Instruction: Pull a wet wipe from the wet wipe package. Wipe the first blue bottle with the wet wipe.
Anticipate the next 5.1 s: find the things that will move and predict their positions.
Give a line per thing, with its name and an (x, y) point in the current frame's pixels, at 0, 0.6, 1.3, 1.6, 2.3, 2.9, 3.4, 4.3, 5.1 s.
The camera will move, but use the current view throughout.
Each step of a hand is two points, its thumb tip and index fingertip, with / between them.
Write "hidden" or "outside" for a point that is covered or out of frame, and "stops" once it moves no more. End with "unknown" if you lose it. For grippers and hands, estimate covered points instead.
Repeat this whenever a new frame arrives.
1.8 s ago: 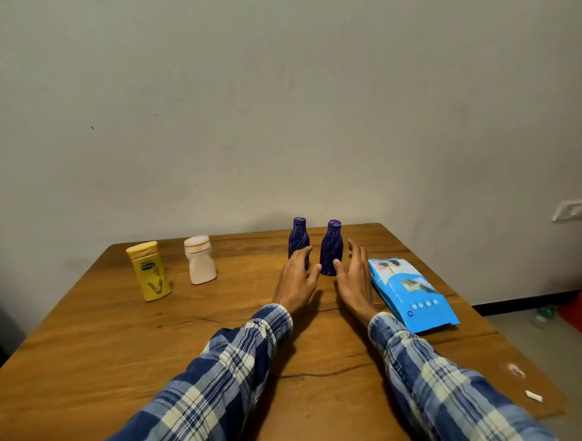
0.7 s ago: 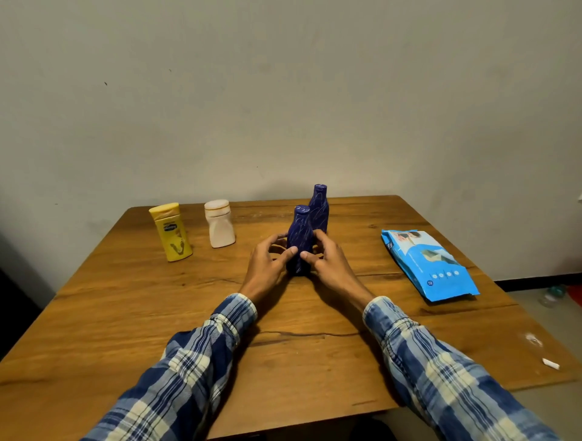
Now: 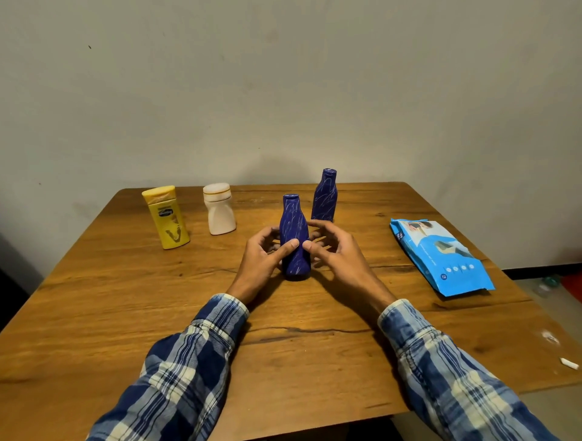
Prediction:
dark blue lotion bottle: (294, 236) (326, 237) (365, 240) (365, 239) (338, 238) (312, 238) (314, 242) (312, 241) (304, 233)
white wet wipe: hidden hidden hidden (447, 239) (433, 224) (358, 257) (352, 261) (345, 235) (333, 221)
left hand: (293, 244)/(289, 230) (325, 245)/(320, 230) (365, 247)/(360, 230) (366, 247)/(359, 230) (340, 247)/(334, 230) (314, 246)/(307, 230) (316, 247)/(310, 232) (313, 245)/(307, 230) (306, 239)/(299, 224)
right hand: (307, 242)/(309, 221) (405, 230)/(405, 222) (441, 252)/(443, 251) (455, 228)/(456, 232) (457, 194)/(446, 190) (377, 236)/(362, 236) (352, 252)/(356, 254) (351, 238)/(351, 217) (331, 222)/(339, 203)

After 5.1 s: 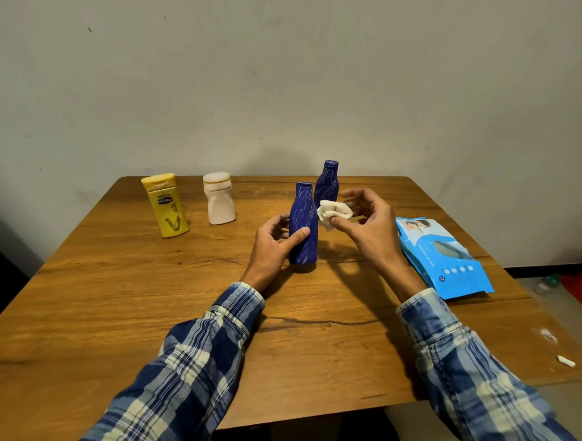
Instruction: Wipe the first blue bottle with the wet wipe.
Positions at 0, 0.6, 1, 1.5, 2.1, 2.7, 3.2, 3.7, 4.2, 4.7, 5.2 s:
white wet wipe: (334, 213) (322, 205) (317, 200) (311, 213) (300, 224) (307, 227) (324, 204) (319, 201) (310, 216) (327, 206) (298, 211)
left hand: (306, 230)/(299, 215) (305, 230)/(301, 215) (303, 230)/(297, 211) (304, 234)/(298, 214) (308, 238)/(306, 219) (302, 230)/(304, 214) (314, 238)/(306, 201) (316, 241)/(313, 212) (307, 233)/(307, 207) (294, 216)/(304, 205) (298, 222)/(307, 208)
right hand: (331, 214)/(340, 195) (318, 216)/(318, 196) (321, 217)/(315, 199) (318, 221)/(313, 204) (312, 231)/(302, 216) (318, 235)/(306, 222) (319, 222)/(312, 208) (321, 209)/(317, 194) (315, 232)/(308, 216) (328, 211)/(324, 194) (310, 226)/(302, 209)

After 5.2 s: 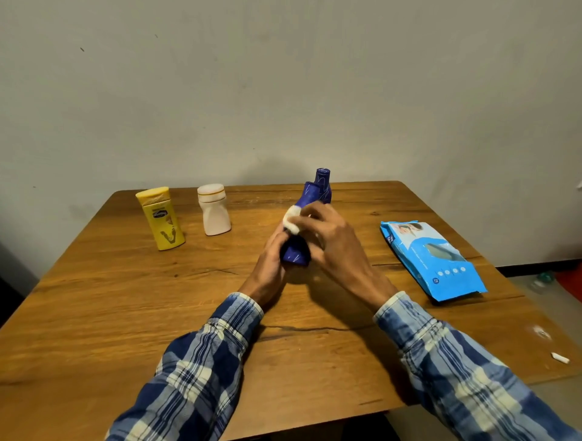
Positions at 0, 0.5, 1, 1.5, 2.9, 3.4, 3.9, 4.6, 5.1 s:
dark blue lotion bottle: (301, 225) (307, 229) (298, 223) (280, 215) (273, 136) (263, 134) (258, 127) (253, 130) (270, 134)
white wet wipe: (292, 219) (313, 196) (304, 194) (284, 202) (282, 137) (277, 148) (266, 160) (275, 150) (279, 146)
left hand: (293, 230)/(301, 216) (297, 233)/(302, 214) (288, 225)/(293, 208) (270, 219)/(274, 204) (262, 142)/(277, 128) (255, 144)/(263, 129) (251, 139)/(257, 124) (249, 142)/(257, 131) (265, 144)/(272, 130)
right hand: (305, 234)/(296, 218) (316, 211)/(311, 197) (307, 207)/(302, 193) (289, 213)/(284, 198) (281, 148)/(276, 131) (275, 158)/(271, 144) (270, 166)/(266, 150) (275, 163)/(268, 150) (282, 152)/(280, 139)

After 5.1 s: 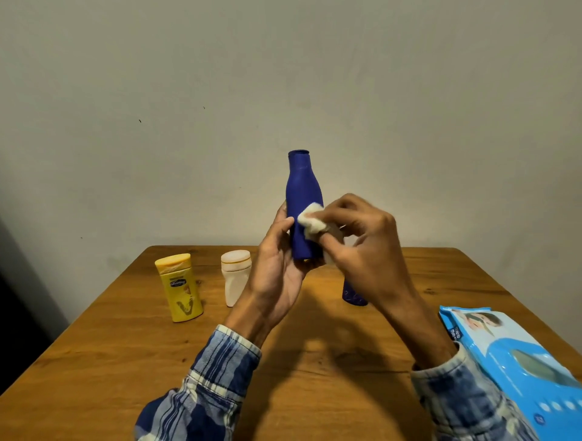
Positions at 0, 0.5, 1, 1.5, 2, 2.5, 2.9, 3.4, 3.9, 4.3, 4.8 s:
dark blue lotion bottle: (303, 205) (325, 214) (321, 227) (324, 228) (321, 234) (327, 234) (323, 234) (315, 223) (310, 219) (314, 221) (299, 215)
white wet wipe: (313, 221) (329, 209) (344, 205) (352, 199) (323, 213) (342, 196) (309, 223) (326, 217) (328, 213) (333, 208) (306, 249)
left hand: (297, 217)/(306, 199) (326, 232)/(322, 207) (336, 257)/(316, 226) (333, 250)/(313, 221) (332, 252)/(313, 228) (335, 255)/(315, 230) (320, 257)/(311, 234) (320, 245)/(306, 220) (312, 222)/(323, 226) (312, 220)/(327, 226) (299, 219)/(309, 221)
right hand: (316, 228)/(314, 213) (333, 216)/(329, 198) (339, 212)/(337, 197) (349, 206)/(349, 188) (330, 223)/(326, 207) (334, 219)/(331, 204) (316, 240)/(310, 226) (331, 225)/(327, 207) (331, 214)/(327, 195) (328, 216)/(324, 197) (306, 254)/(302, 242)

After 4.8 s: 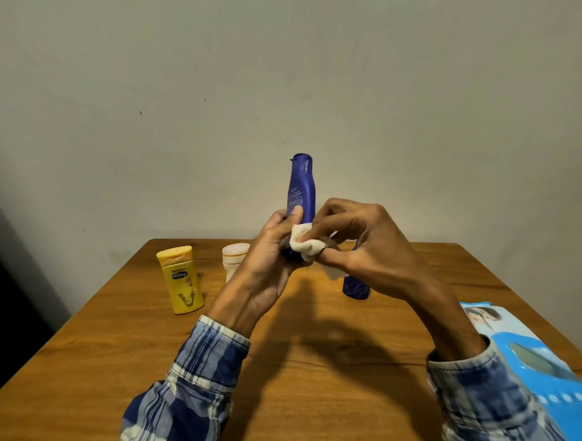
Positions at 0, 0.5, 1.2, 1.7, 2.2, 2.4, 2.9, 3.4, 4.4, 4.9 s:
dark blue lotion bottle: (300, 207) (298, 214) (285, 206) (308, 216) (316, 233) (316, 234) (311, 236) (308, 231) (303, 230) (312, 226)
white wet wipe: (306, 241) (314, 221) (305, 228) (311, 222) (323, 208) (331, 197) (315, 210) (339, 203) (316, 211) (346, 191)
left hand: (300, 211)/(310, 214) (290, 202)/(315, 210) (263, 197)/(297, 204) (302, 203)/(325, 211) (330, 248)/(324, 210) (329, 249)/(322, 211) (324, 247)/(316, 213) (312, 230)/(318, 211) (327, 237)/(322, 207) (307, 200)/(327, 201)
right hand: (307, 246)/(303, 234) (306, 230)/(305, 217) (303, 238)/(299, 226) (316, 218)/(314, 207) (329, 217)/(323, 200) (334, 211)/(328, 193) (325, 222)/(317, 206) (337, 208)/(333, 198) (326, 219)/(310, 204) (340, 201)/(333, 180)

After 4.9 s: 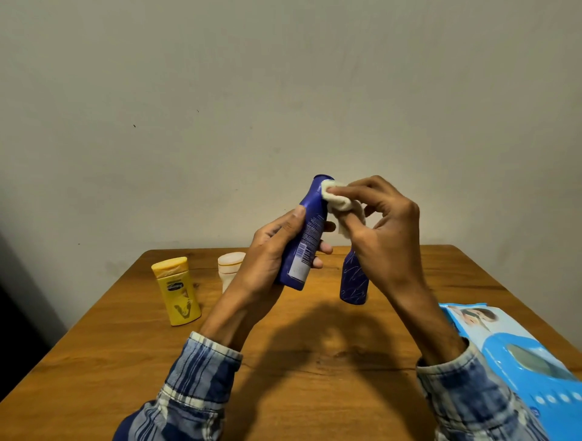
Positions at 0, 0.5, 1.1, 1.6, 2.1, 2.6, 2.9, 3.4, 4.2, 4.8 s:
dark blue lotion bottle: (306, 234) (302, 235) (285, 229) (273, 219) (264, 218) (269, 218) (285, 217) (284, 217) (298, 226) (289, 225)
white wet wipe: (337, 199) (323, 200) (285, 252) (283, 248) (296, 239) (285, 248) (295, 235) (297, 254) (319, 213) (293, 234)
left hand: (299, 209)/(319, 209) (293, 218)/(314, 221) (276, 219)/(295, 221) (260, 207)/(272, 199) (243, 215)/(264, 205) (251, 203)/(267, 200) (269, 205)/(284, 199) (271, 206)/(279, 193) (280, 213)/(300, 208) (283, 208)/(305, 213)
right hand: (331, 208)/(324, 188) (325, 209)/(317, 190) (297, 259)/(283, 249) (289, 258)/(278, 241) (296, 249)/(289, 232) (291, 253)/(284, 237) (300, 248)/(291, 230) (299, 260)/(292, 245) (307, 221)/(305, 205) (290, 248)/(284, 232)

